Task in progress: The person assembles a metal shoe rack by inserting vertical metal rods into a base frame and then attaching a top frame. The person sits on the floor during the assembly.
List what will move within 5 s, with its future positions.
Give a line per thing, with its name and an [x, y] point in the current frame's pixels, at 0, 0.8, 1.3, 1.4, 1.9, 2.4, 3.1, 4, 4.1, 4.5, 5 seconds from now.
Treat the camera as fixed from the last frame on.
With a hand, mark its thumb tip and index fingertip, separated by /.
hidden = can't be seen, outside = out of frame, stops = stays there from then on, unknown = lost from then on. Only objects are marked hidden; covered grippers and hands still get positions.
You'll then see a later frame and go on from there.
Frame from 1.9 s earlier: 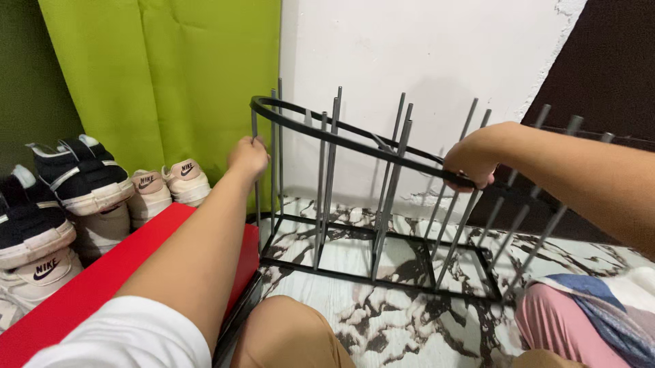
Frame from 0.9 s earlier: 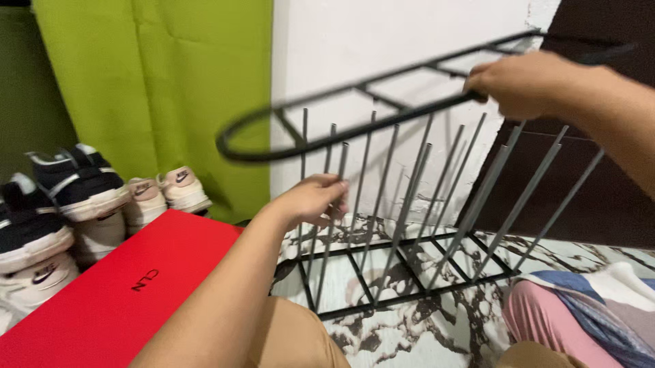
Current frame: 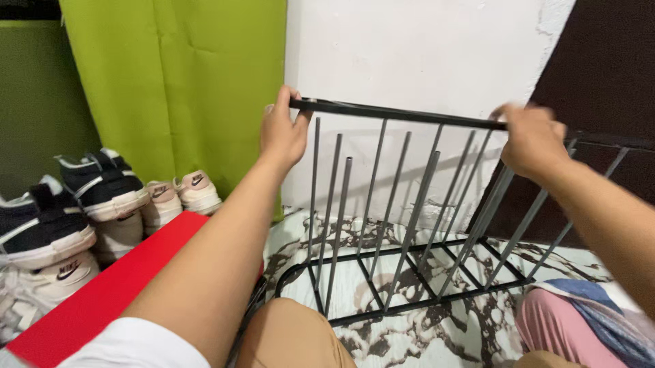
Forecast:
black oval metal frame with crossbars: [450, 120] [433, 119] [412, 127] [407, 114] [414, 105] [423, 107] [421, 117] [429, 130] [427, 131] [425, 132] [429, 126]
left hand: [311, 108]/[297, 101] [305, 105]/[291, 108] [283, 96]/[276, 101] [280, 90]/[274, 96] [285, 111]/[280, 117] [302, 112]/[297, 120] [300, 117]/[294, 123] [322, 123]/[326, 140] [323, 122]/[332, 140] [275, 102]/[314, 129] [303, 107]/[315, 125]
right hand: [515, 145]/[494, 120] [383, 80]/[381, 86] [350, 108]/[353, 110] [351, 108]/[352, 107] [344, 109]/[338, 112] [337, 103]/[332, 109] [336, 107]/[328, 117] [333, 110]/[328, 120] [333, 109]/[327, 121] [331, 110]/[328, 123] [388, 196]/[385, 202]

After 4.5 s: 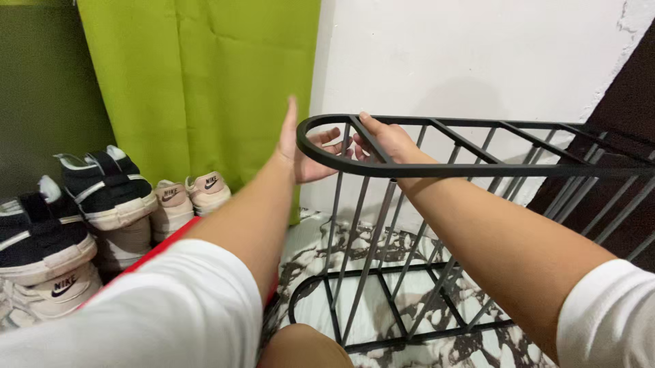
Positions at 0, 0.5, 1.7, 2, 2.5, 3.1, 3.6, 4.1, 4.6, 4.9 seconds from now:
black oval metal frame with crossbars: [476, 146] [485, 142] [457, 142] [458, 142] [460, 142] [462, 143] [465, 145] [457, 137] [460, 145] [454, 148]
left hand: [301, 103]/[343, 136] [333, 111]/[345, 132] [348, 133]/[356, 133] [348, 133]/[357, 135] [349, 134]/[360, 137] stops
right hand: [364, 114]/[359, 129] [437, 232]/[429, 235] [344, 101]/[343, 117] [350, 105]/[343, 116] [352, 107]/[345, 116] stops

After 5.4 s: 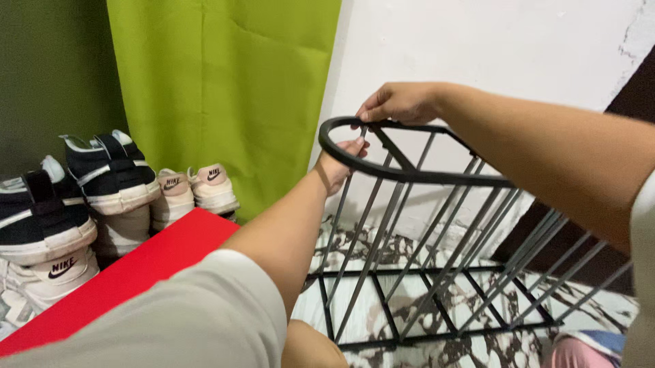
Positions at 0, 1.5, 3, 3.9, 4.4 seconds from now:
black oval metal frame with crossbars: [466, 156] [466, 158] [476, 158] [477, 156] [480, 160]
left hand: [362, 137]/[368, 146] [361, 138]/[368, 148] [364, 144]/[371, 153] [373, 146]/[379, 157] [368, 141]/[380, 155]
right hand: [363, 117]/[358, 126] [361, 119]/[357, 127] [380, 134]/[378, 129] [383, 135]/[378, 128] [382, 142]/[375, 134]

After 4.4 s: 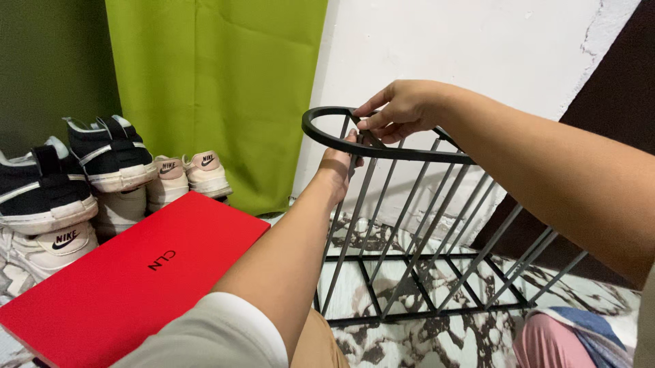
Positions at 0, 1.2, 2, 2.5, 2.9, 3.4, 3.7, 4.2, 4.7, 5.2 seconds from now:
black oval metal frame with crossbars: [448, 143] [470, 143] [478, 150] [465, 146] [468, 145] [471, 146] [470, 147] stops
left hand: [352, 130]/[363, 142] [379, 161]/[381, 152] [378, 162]/[382, 157] [366, 142]/[377, 179] [361, 151]/[377, 171] [370, 161]/[377, 156] [366, 166]/[374, 163] [368, 151]/[368, 155] [353, 137]/[359, 150] [361, 148]/[363, 157]
right hand: [362, 127]/[357, 121] [400, 163]/[380, 138] [397, 173]/[381, 149] [398, 190]/[381, 153] [388, 168]/[384, 150] [388, 160]/[385, 146] [387, 164]/[385, 148] [384, 165]/[386, 145] [373, 175]/[382, 147] [373, 171]/[383, 151]

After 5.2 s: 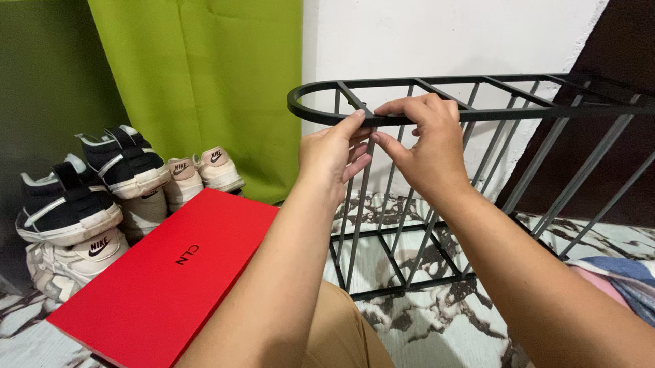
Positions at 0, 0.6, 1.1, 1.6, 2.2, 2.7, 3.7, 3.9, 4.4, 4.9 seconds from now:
left hand: [359, 115]/[364, 125] [357, 114]/[362, 129] [359, 124]/[363, 130] [346, 106]/[362, 105] [351, 97]/[359, 110] [351, 97]/[360, 114] [347, 89]/[351, 117] [349, 93]/[357, 114] [350, 94]/[365, 105] [353, 90]/[355, 110]

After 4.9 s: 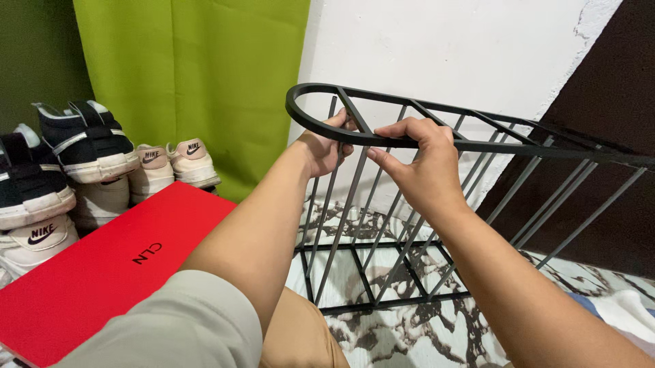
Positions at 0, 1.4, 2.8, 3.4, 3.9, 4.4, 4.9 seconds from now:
black oval metal frame with crossbars: [463, 128] [462, 127] [445, 127] [433, 130] [430, 130] [430, 132] [425, 131]
left hand: [348, 106]/[347, 127] [342, 94]/[354, 124] [330, 93]/[342, 103] [338, 100]/[345, 103] [341, 98]/[347, 102] [340, 101]/[347, 100] [335, 105]/[338, 98]
right hand: [369, 155]/[380, 138] [370, 157]/[382, 141] [375, 80]/[375, 77] [350, 91]/[343, 87] [347, 92]/[340, 87] stops

